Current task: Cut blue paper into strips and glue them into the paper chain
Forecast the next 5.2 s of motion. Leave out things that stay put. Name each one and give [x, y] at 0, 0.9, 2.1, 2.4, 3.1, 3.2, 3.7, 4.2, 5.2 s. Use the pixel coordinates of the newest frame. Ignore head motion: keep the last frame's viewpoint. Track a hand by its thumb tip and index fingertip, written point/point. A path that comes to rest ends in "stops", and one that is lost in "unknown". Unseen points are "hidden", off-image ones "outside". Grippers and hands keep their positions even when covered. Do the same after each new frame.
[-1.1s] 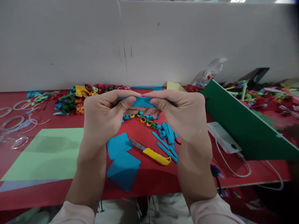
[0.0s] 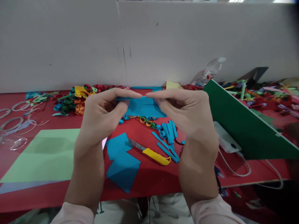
folded blue paper strip: [142, 106] [144, 103] [151, 103] [151, 101] [151, 98] [150, 98] [151, 97] [150, 100] [147, 100]
left hand: [131, 101]/[140, 97] [144, 99]/[142, 97] [148, 104]/[146, 86] [140, 96]/[141, 88] [145, 98]/[137, 81] [144, 97]/[135, 81] [138, 95]/[141, 90] [141, 99]/[144, 95] [85, 114]/[91, 95]
right hand: [158, 100]/[147, 97] [149, 98]/[146, 96] [155, 102]/[153, 96] [157, 96]/[153, 93] [157, 101]/[153, 94] [155, 103]/[153, 92] [157, 98]/[154, 92] [160, 99]/[152, 96] [161, 99]/[152, 98]

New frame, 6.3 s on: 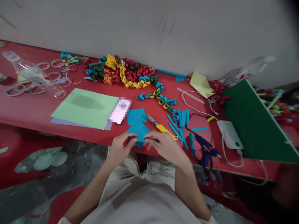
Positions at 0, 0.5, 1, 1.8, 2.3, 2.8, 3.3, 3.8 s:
folded blue paper strip: [140, 138] [146, 164] [150, 158] [146, 147] [159, 140] [164, 140] stops
dark blue glue gun: [206, 149] [206, 149] [206, 149] [206, 149] [206, 149] [214, 152] [179, 158] [174, 154]
left hand: [135, 139]/[136, 137] [142, 161]/[144, 163] [140, 158]/[147, 156] [139, 150]/[143, 145] [151, 143]/[155, 139] [156, 141]/[158, 140] stops
right hand: [148, 138]/[144, 139] [147, 163]/[147, 171] [157, 159]/[160, 167] [165, 131]/[165, 126] [191, 162]/[187, 156] [204, 157]/[204, 160] [176, 163]/[177, 165] [172, 160]/[174, 164]

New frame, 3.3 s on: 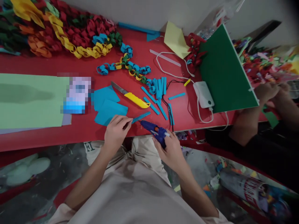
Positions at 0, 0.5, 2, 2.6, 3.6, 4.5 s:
dark blue glue gun: [156, 132] [152, 130] [177, 122] [187, 109] stops
left hand: [131, 122]/[133, 120] [130, 121]/[132, 120] [127, 128]/[134, 121] [130, 134]/[135, 122] [138, 130]/[139, 120] [131, 124]/[132, 122]
right hand: [154, 138]/[156, 139] [150, 136]/[154, 139] [172, 128]/[170, 127] [179, 124]/[187, 119] [152, 122]/[147, 115] [150, 122]/[149, 116]

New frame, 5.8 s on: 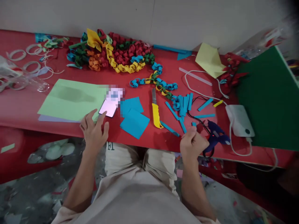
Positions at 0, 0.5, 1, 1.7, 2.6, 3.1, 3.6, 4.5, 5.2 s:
blue paper square: [135, 123] [135, 123] [134, 129] [139, 143] [163, 133] [146, 151] [141, 151] [145, 150] [144, 157]
left hand: [107, 123]/[106, 112] [132, 137]/[132, 123] [133, 145]/[138, 138] [129, 152]/[131, 157] [130, 129]/[125, 118] [138, 142]/[139, 139] [136, 141]/[136, 133] [142, 145]/[139, 145] [143, 146]/[140, 147]
right hand: [193, 127]/[184, 139] [176, 134]/[171, 141] [166, 138]/[161, 135] [155, 141]/[154, 126] [173, 138]/[170, 137] [157, 144]/[153, 146] [153, 147]/[147, 143] [149, 145]/[148, 141] [151, 148]/[151, 148]

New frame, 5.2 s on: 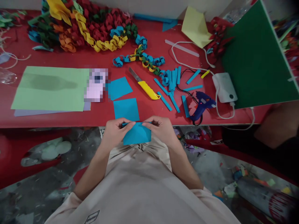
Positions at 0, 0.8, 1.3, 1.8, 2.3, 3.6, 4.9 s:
blue paper square: [137, 133] [139, 126] [144, 125] [143, 118] [141, 118] [140, 121] [139, 123]
left hand: [135, 122]/[132, 126] [125, 122]/[134, 117] [136, 132]/[142, 131] [137, 121]/[138, 121] [135, 119]/[130, 109] [134, 120]/[135, 117] [137, 121]/[136, 122]
right hand: [143, 123]/[143, 125] [147, 116]/[145, 119] [150, 114]/[147, 116] [148, 120]/[147, 104] [149, 128]/[144, 111] [147, 121]/[146, 109] [145, 123]/[142, 119]

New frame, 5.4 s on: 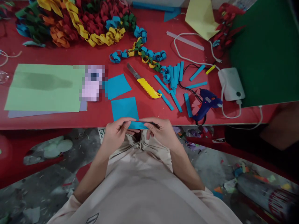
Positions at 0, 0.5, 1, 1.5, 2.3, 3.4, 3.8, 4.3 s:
blue paper square: [138, 125] [138, 127] [138, 126] [138, 129] [138, 125] [141, 135] [146, 151] [148, 153]
left hand: [131, 121]/[135, 119] [133, 123]/[135, 122] [133, 121]/[134, 120] [129, 124]/[134, 123] [135, 127]/[132, 118] [137, 135]/[139, 131] [142, 150]/[140, 139] [141, 160]/[146, 150]
right hand: [144, 125]/[139, 121] [144, 124]/[141, 122] [144, 124]/[140, 119] [145, 125]/[139, 124] [143, 127]/[139, 124] [147, 137]/[142, 130] [153, 156]/[146, 151] [156, 153]/[145, 148]

